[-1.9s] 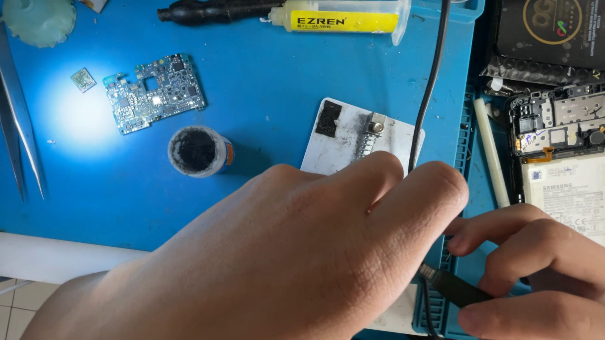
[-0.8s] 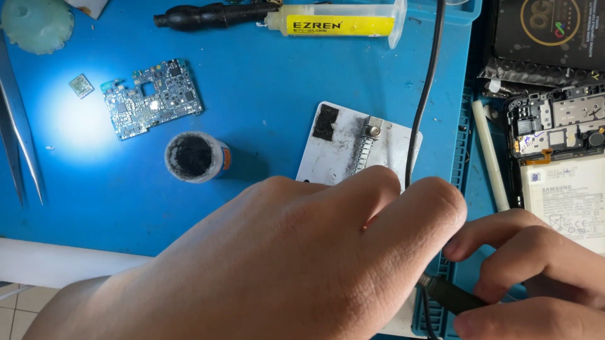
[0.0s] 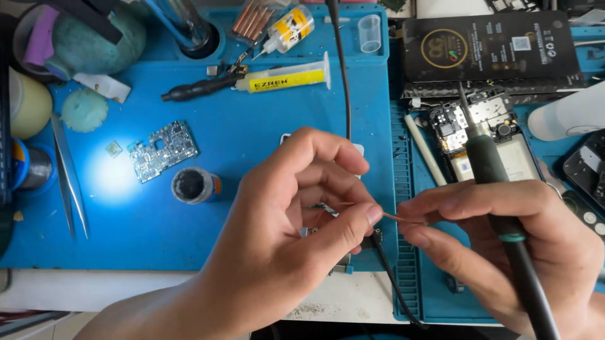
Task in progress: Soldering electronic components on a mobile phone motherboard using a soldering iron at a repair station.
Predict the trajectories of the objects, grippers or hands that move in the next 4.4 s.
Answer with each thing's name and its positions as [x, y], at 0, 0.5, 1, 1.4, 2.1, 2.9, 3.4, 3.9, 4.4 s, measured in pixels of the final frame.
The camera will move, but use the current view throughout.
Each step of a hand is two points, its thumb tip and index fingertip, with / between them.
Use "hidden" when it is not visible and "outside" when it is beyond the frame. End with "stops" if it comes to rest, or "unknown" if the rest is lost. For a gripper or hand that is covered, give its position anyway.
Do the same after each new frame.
soldering iron with dark green grip: [501, 212] [548, 255] outside [464, 227] [420, 175] outside [592, 226] outside [599, 231]
strip of copper desoldering braid: [389, 216] [413, 233] [305, 196] [366, 178] [373, 173] [421, 176] [458, 178] [440, 173] [442, 168]
craft knife with cream handle: [424, 151] [424, 151] [424, 151] [424, 151] [403, 137] [541, 146] [455, 205] [501, 173] [489, 184]
left hand: [379, 212]/[364, 174] [382, 230]/[385, 232] [307, 194]/[304, 190] [352, 180]/[354, 179] [358, 186]/[368, 191] [410, 124]/[443, 103] [460, 204]/[468, 184] [428, 192]/[417, 177] [431, 192]/[440, 172]
right hand: [422, 246]/[449, 208] [502, 254]/[496, 240] outside [470, 191]/[466, 201] [424, 168]/[423, 157] outside [481, 239]/[502, 185] [509, 197]/[495, 158] [500, 205]/[477, 161]

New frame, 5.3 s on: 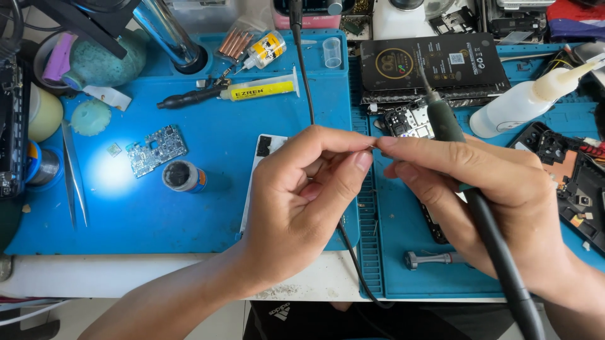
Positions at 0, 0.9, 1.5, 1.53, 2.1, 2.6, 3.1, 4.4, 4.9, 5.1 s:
soldering iron with dark green grip: [467, 185] [458, 186] [523, 172] [519, 174] [500, 186] [497, 168] [413, 186] [447, 178] [423, 185] [444, 162]
strip of copper desoldering braid: [372, 147] [365, 150] [372, 151] [371, 150] [369, 143] hidden hidden [377, 188] [310, 169] [286, 190]
craft knife with cream handle: hidden [384, 155] [442, 111] [436, 114] [413, 143] [417, 125] [450, 138] [412, 164] stops
left hand: [364, 162]/[375, 150] [365, 162]/[361, 177] [368, 163]/[371, 165] [368, 161]/[371, 160] [356, 154]/[370, 142] [365, 163]/[370, 132] [308, 158]/[338, 142] [349, 194]/[365, 149] [312, 153]/[319, 142] [288, 174]/[292, 163]
right hand: [403, 170]/[386, 141] [417, 162]/[395, 153] [465, 115]/[465, 117] [456, 122]/[456, 122] [427, 151]/[426, 145] [438, 137]/[436, 124] [438, 203]/[392, 188] [383, 177]/[425, 184] [378, 196]/[409, 183] [457, 190]/[435, 143]

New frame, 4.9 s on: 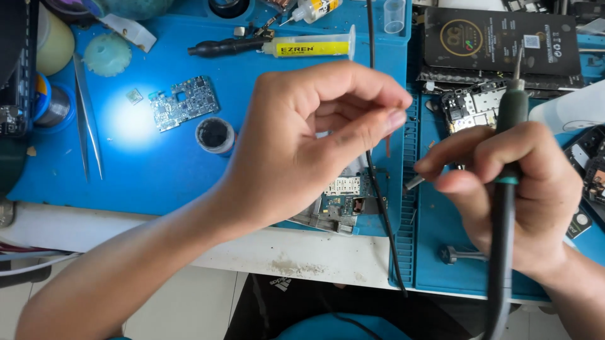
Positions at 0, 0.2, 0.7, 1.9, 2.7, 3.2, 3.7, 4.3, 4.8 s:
soldering iron with dark green grip: [507, 176] [536, 152] [498, 199] [472, 218] [497, 208] [486, 213] [486, 218] [517, 205] [489, 221]
strip of copper desoldering braid: [389, 142] [353, 162] [344, 183] [346, 221] [402, 214] [367, 214] [362, 210] [321, 167] [315, 170]
left hand: [398, 122]/[405, 110] [356, 145]/[364, 132] [345, 180]/[354, 167] [379, 197]/[384, 191] [335, 242]/[360, 219] [290, 250]/[328, 198] [280, 226]/[298, 181] [353, 166]/[351, 146] [346, 173]/[354, 154]
right hand: [449, 181]/[485, 171] [559, 185]/[519, 130] [504, 222]/[492, 180] [406, 219]/[429, 213] [432, 215]/[460, 208] [452, 210]/[452, 209] [450, 206]/[452, 212] [471, 204]/[458, 184] [441, 241]/[442, 212]

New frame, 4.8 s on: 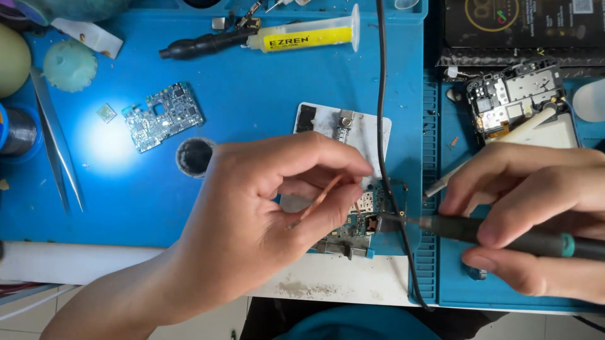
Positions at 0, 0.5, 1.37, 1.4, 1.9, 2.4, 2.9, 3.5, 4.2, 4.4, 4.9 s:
soldering iron with dark green grip: [539, 242] [515, 258] [518, 259] [519, 259] [520, 257] [513, 259] [503, 259] [498, 260] [494, 258] stops
strip of copper desoldering braid: [323, 194] [330, 198] [295, 207] [295, 209] [381, 240] [365, 238] [366, 240] stops
left hand: [361, 196]/[371, 173] [366, 203]/[373, 181] [360, 211]/[374, 182] [359, 214]/[373, 183] [380, 219]/[392, 194] [375, 220]/[386, 200] [371, 225]/[384, 197] [370, 229]/[385, 194] stops
right hand: [475, 260]/[479, 230] [448, 266]/[458, 249] [460, 263]/[477, 256] [462, 264]/[480, 256] [452, 264]/[470, 249] [445, 263]/[464, 254] [442, 266]/[456, 254] [433, 262]/[447, 257] [427, 263]/[444, 255] stops

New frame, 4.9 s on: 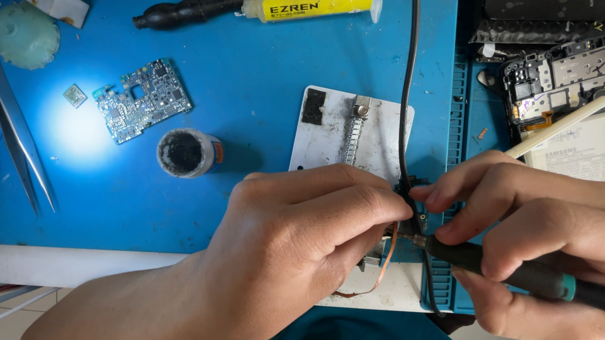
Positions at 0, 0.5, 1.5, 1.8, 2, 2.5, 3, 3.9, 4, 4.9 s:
soldering iron with dark green grip: [537, 279] [537, 280] [535, 280] [531, 285] [531, 287] [529, 294] [529, 294] [519, 303] stops
strip of copper desoldering braid: [389, 255] [390, 256] [391, 257] [392, 257] [392, 257] [391, 256] [403, 262] stops
right hand: [453, 277]/[475, 271] [455, 281]/[475, 269] [450, 272]/[474, 267] [450, 270]/[477, 271] [452, 269]/[479, 271] [450, 270]/[475, 275] [450, 272]/[475, 280] [448, 281]/[466, 284] stops

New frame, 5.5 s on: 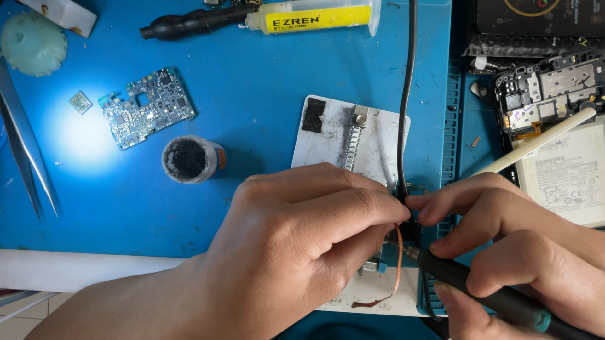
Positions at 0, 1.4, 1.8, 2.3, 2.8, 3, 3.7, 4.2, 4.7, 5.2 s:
soldering iron with dark green grip: [512, 304] [510, 303] [512, 303] [513, 304] [531, 305] [532, 309] [520, 307] [512, 304] stops
strip of copper desoldering braid: [399, 264] [403, 266] [403, 266] [403, 266] [389, 258] [384, 256] [389, 258] stops
left hand: [390, 238]/[410, 205] [393, 233]/[411, 205] [395, 232]/[411, 207] [394, 233]/[412, 204] [392, 220]/[408, 201] [386, 220]/[408, 200] [390, 210]/[408, 202] [390, 210]/[405, 205] [393, 211]/[407, 204] [392, 215]/[407, 207]
right hand: [437, 279]/[464, 285] [442, 283]/[467, 289] [442, 280]/[467, 288] [447, 280]/[473, 285] [455, 286]/[485, 288] [456, 288]/[488, 289] [443, 287]/[473, 292] [441, 280]/[471, 284] [446, 280]/[474, 274] [449, 284]/[480, 276]

